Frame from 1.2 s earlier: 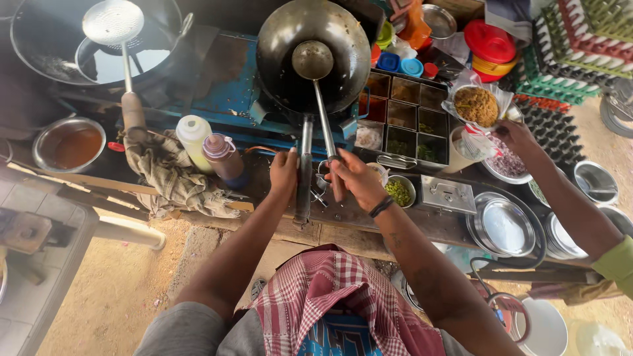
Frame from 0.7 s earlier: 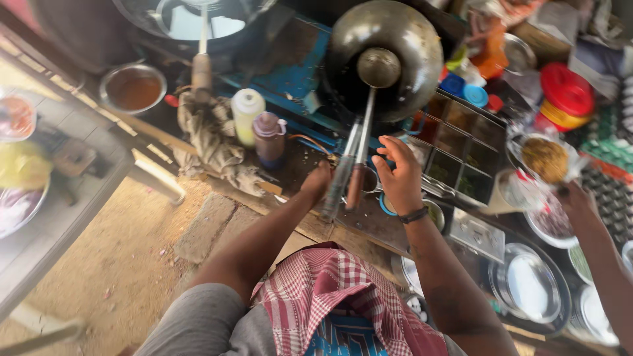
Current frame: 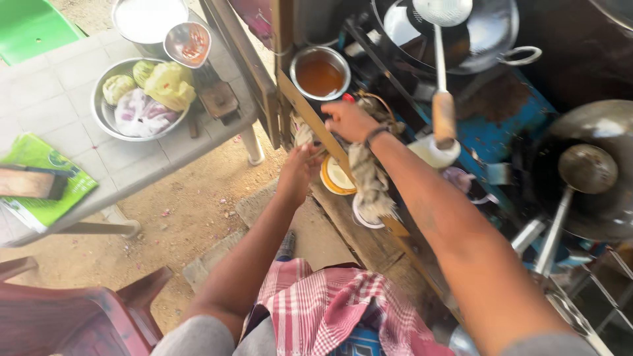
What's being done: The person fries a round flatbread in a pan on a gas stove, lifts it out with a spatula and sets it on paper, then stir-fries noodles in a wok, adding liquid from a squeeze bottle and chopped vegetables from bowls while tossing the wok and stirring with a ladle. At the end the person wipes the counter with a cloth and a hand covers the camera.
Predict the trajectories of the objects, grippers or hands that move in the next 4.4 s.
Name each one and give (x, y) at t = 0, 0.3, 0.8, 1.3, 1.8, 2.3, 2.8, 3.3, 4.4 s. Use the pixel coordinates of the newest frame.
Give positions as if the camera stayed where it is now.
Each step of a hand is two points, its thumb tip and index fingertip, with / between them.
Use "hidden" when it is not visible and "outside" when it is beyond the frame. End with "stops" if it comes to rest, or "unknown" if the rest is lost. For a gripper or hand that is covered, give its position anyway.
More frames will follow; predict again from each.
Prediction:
beige checked cloth: (369, 180) (369, 180) (369, 180) (415, 185) (483, 299) (449, 237) (434, 239) (439, 242) (484, 260)
left hand: (304, 146)/(313, 145) (265, 180)/(272, 178) (330, 149)/(328, 145) (394, 173)/(401, 167) (478, 269)/(477, 256) (450, 207)/(459, 209) (438, 215)/(460, 225) (431, 205)/(454, 212) (448, 194)/(475, 204)
right hand: (325, 127)/(320, 107) (315, 85)/(315, 86) (344, 135)/(336, 116) (419, 297)/(410, 275) (508, 287)/(473, 258) (431, 248)/(434, 237) (441, 243)/(461, 222) (467, 269)/(478, 236) (457, 223)/(464, 204)

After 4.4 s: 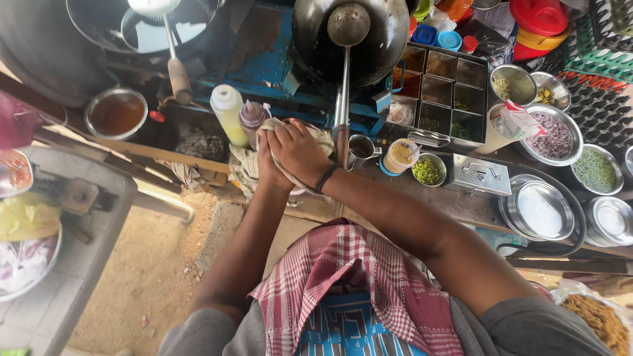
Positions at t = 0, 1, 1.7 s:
beige checked cloth: (282, 156) (250, 172) (250, 172)
left hand: (259, 129)/(283, 120) (288, 129)/(301, 137) (231, 168)/(254, 150)
right hand: (279, 144)/(269, 127) (283, 175)/(286, 144) (254, 183)/(239, 159)

